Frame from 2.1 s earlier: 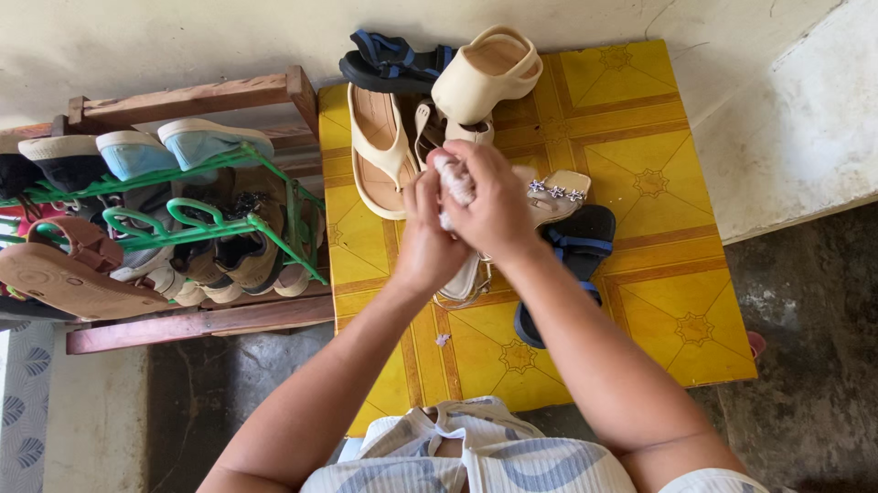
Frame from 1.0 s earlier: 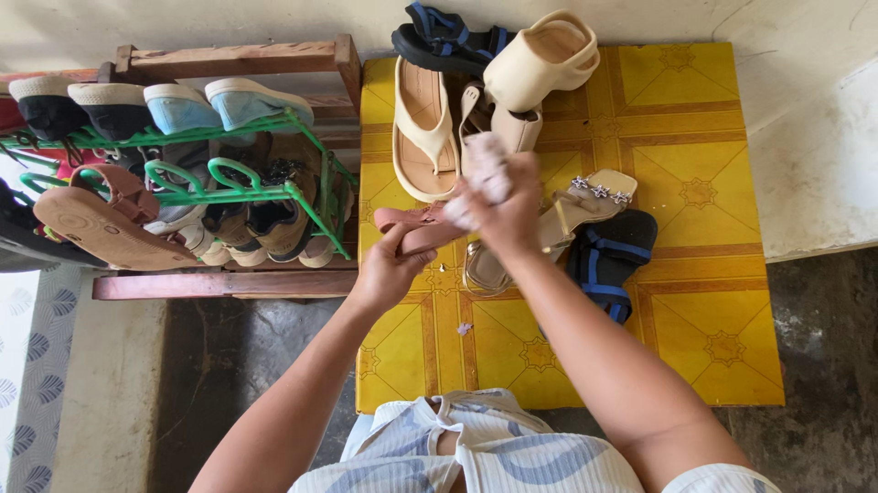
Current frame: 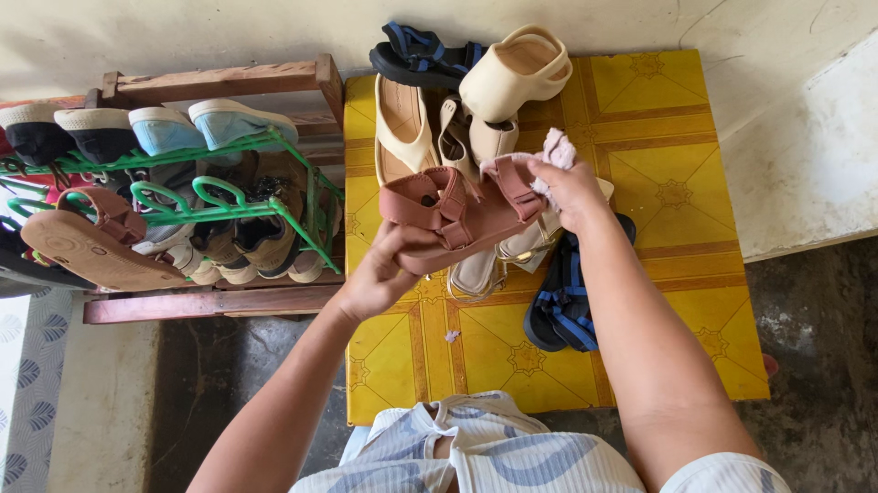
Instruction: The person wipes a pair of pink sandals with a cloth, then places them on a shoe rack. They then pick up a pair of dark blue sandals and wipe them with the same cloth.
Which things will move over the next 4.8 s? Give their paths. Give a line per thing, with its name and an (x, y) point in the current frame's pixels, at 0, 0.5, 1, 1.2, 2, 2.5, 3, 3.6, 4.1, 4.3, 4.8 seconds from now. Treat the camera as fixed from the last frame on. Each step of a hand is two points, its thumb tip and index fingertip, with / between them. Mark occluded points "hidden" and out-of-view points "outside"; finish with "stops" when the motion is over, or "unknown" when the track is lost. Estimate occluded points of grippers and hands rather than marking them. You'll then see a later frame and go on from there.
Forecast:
pink strap sandal: (466, 215) (469, 216) (457, 233) (462, 228) (427, 182) (447, 178) (442, 176) (452, 193) (440, 193) stops
pale pink cloth: (554, 162) (568, 152) (519, 161) (539, 149) (490, 147) (454, 141) (435, 141) (472, 133) (458, 128) (469, 124) (467, 133)
left hand: (418, 273)/(432, 238) (408, 234)/(445, 240) (427, 272)/(435, 221) (420, 283)/(433, 223) (409, 207)/(444, 205) (421, 201)/(453, 205) (418, 197)/(448, 197) (440, 210)/(464, 203) (425, 209)/(458, 214) (430, 214)/(456, 200) (424, 213)/(448, 195)
right hand: (537, 158)/(537, 155) (545, 136)/(558, 133) (497, 154)/(516, 142) (539, 120)/(534, 138) (480, 144)/(505, 133) (471, 173)/(460, 132) (433, 184)/(440, 135) (446, 131)/(451, 120) (440, 133)/(433, 130) (449, 116)/(449, 95) (444, 131)/(430, 113)

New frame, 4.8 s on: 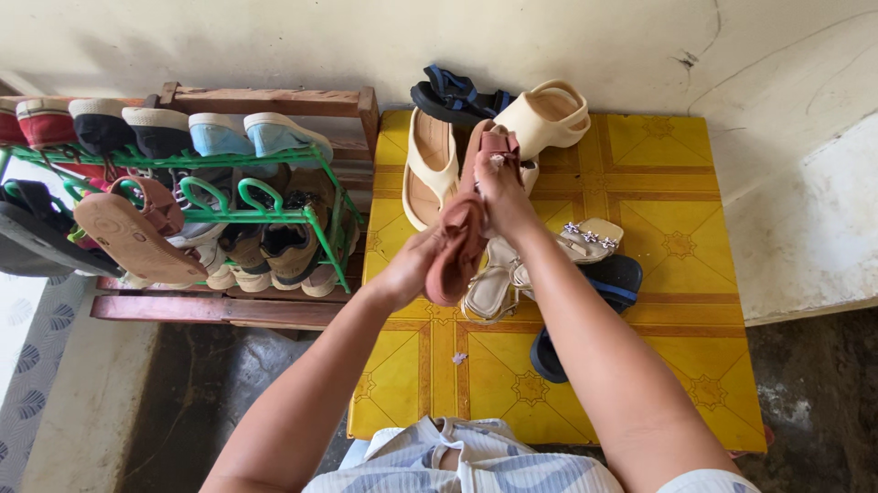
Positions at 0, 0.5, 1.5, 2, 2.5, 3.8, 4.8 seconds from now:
pink strap sandal: (468, 214) (408, 158) (384, 174) (399, 187) (435, 175) (468, 151) (493, 246)
pale pink cloth: (495, 162) (469, 225) (391, 243) (406, 284) (432, 279) (521, 275) (477, 179)
left hand: (449, 227)/(471, 215) (385, 185)/(421, 193) (366, 188)/(402, 197) (380, 194)/(384, 187) (408, 182)/(416, 187) (433, 162)/(459, 173) (449, 146)/(487, 169)
right hand: (477, 156)/(463, 141) (467, 232)/(455, 228) (382, 244)/(399, 224) (409, 214)/(392, 210) (427, 193)/(415, 187) (532, 260)/(508, 253) (472, 184)/(479, 173)

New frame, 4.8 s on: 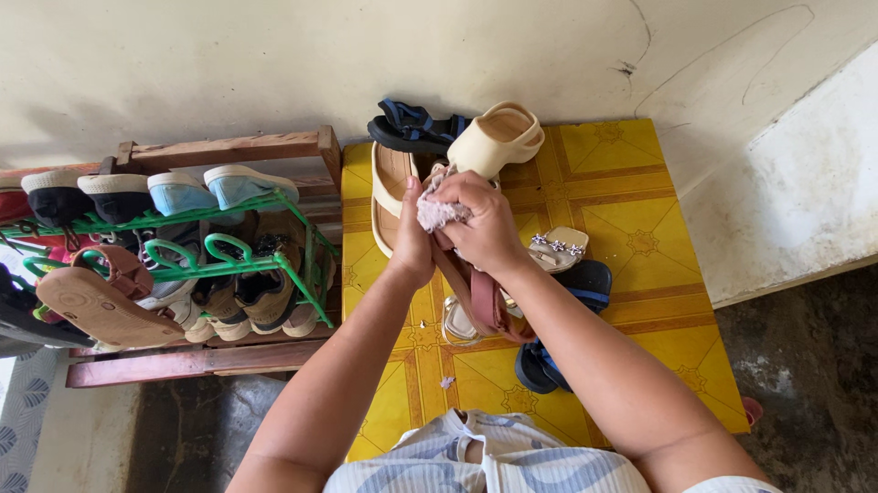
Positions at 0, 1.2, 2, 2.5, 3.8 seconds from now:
pink strap sandal: (466, 267) (461, 253) (429, 236) stops
pale pink cloth: (439, 210) (483, 182) (419, 246) (430, 234) (466, 174)
left hand: (410, 177)/(451, 194) (415, 181)/(448, 165) (365, 170)/(412, 159) (376, 163)/(419, 148) (376, 172)/(403, 147)
right hand: (435, 215)/(439, 205) (483, 182)/(479, 175) (425, 254)/(407, 226) (418, 249)/(412, 211) (469, 178)/(463, 160)

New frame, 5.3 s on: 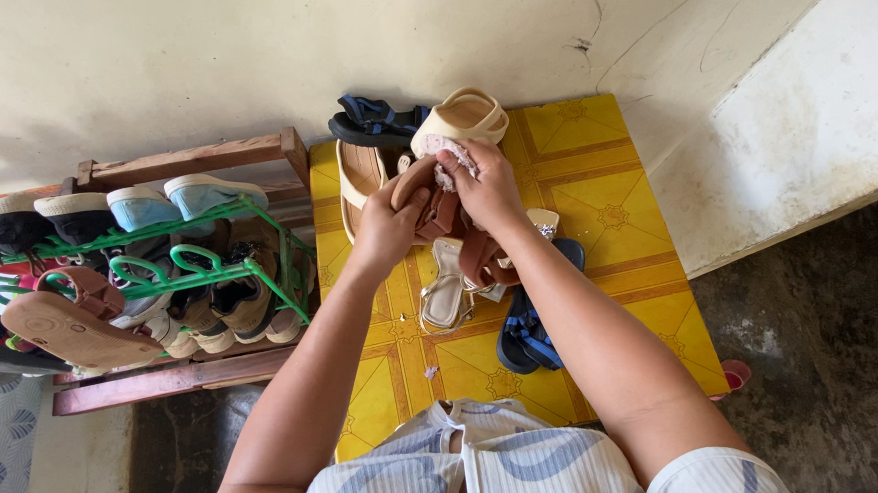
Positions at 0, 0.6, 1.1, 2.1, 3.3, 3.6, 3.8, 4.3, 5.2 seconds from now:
pink strap sandal: (446, 219) (434, 190) (432, 221) (430, 210) (416, 218) (407, 201) (367, 201) (364, 201) (303, 234)
pale pink cloth: (450, 155) (528, 186) (521, 200) (528, 190) (450, 236) (458, 231) (454, 240) (388, 245) (370, 213)
left hand: (426, 191)/(428, 175) (383, 190)/(380, 172) (377, 215)/(357, 172) (360, 210)/(350, 213) (404, 210)/(397, 195) (390, 220)/(416, 213) (340, 214)/(389, 204) (338, 215)/(367, 207) (291, 259)/(324, 246)
right hand: (437, 153)/(437, 145) (532, 158)/(522, 157) (523, 186)/(513, 195) (517, 186)/(527, 178) (451, 254)/(452, 240) (444, 230)/(462, 245) (450, 210)/(446, 235) (399, 260)/(378, 245) (372, 215)/(371, 177)

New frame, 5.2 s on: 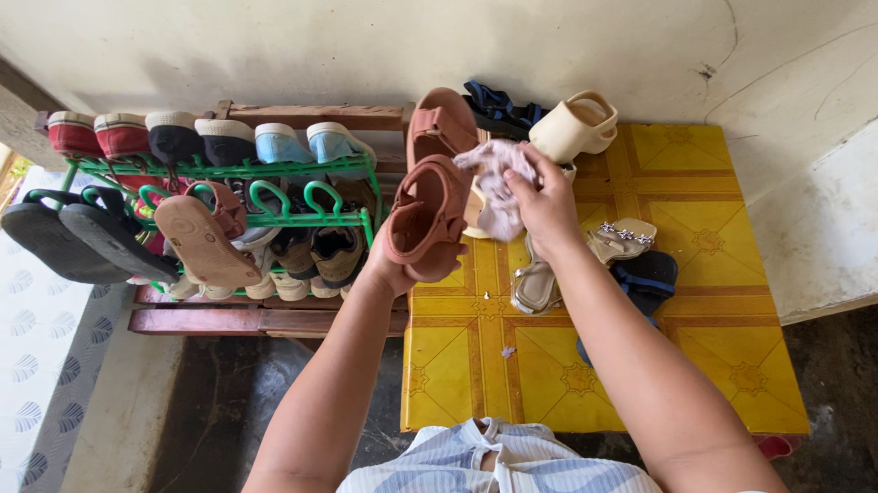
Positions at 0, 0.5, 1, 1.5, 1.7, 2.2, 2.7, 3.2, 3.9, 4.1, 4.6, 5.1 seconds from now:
pink strap sandal: (432, 185) (441, 207) (449, 211) (440, 211) (407, 200) (364, 232) (347, 251) (328, 238) (319, 236) (327, 241) (315, 236) (314, 237)
pale pink cloth: (499, 178) (471, 165) (473, 157) (460, 189) (441, 211) (416, 163) (402, 176) (350, 194) (340, 188) (342, 159) (327, 161) (308, 172)
left hand: (418, 204)/(444, 201) (429, 216)/(454, 219) (442, 212)/(464, 218) (427, 220)/(444, 213) (386, 212)/(414, 212) (367, 277)/(381, 253) (349, 247)/(370, 227) (288, 198)/(345, 205) (281, 193)/(339, 200) (295, 195)/(347, 209) (279, 193)/(336, 205) (278, 193)/(334, 209)
right hand: (504, 179)/(506, 146) (452, 193)/(453, 171) (457, 173)/(459, 155) (450, 194)/(452, 191) (449, 188)/(434, 185) (398, 126)/(410, 124) (419, 119)/(403, 127) (340, 179)/(344, 157) (335, 178)/(340, 168) (336, 144)/(346, 128) (325, 158)/(326, 134) (294, 170)/(300, 146)

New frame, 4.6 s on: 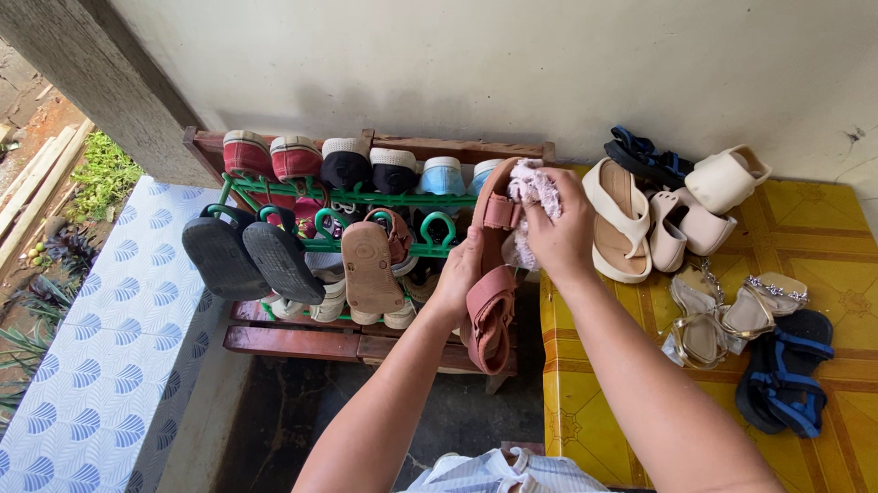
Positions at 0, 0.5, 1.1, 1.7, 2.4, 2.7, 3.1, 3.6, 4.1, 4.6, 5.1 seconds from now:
pink strap sandal: (492, 267) (491, 269) (499, 264) (498, 261) (500, 277) (505, 277) (493, 261) (459, 246) (457, 244) (433, 202) (427, 214)
pale pink cloth: (531, 199) (520, 208) (543, 200) (541, 199) (520, 190) (552, 183) (530, 198) (480, 233) (491, 249) (465, 246) (470, 258)
left hand: (472, 225)/(507, 238) (470, 225)/(503, 242) (480, 228)/(514, 242) (476, 222)/(508, 241) (493, 234)/(519, 243) (499, 245)/(515, 246) (476, 225)/(499, 222) (438, 205)/(450, 205) (433, 207)/(446, 214) (440, 205)/(429, 212) (386, 198)/(403, 202)
right hand: (527, 195)/(539, 173) (506, 205)/(515, 183) (551, 198)/(547, 178) (546, 200)/(545, 176) (517, 207)/(517, 180) (548, 177)/(553, 168) (533, 203)/(549, 159) (475, 251)/(475, 207) (471, 259)/(498, 236) (468, 274)/(455, 234) (484, 292)/(459, 265)

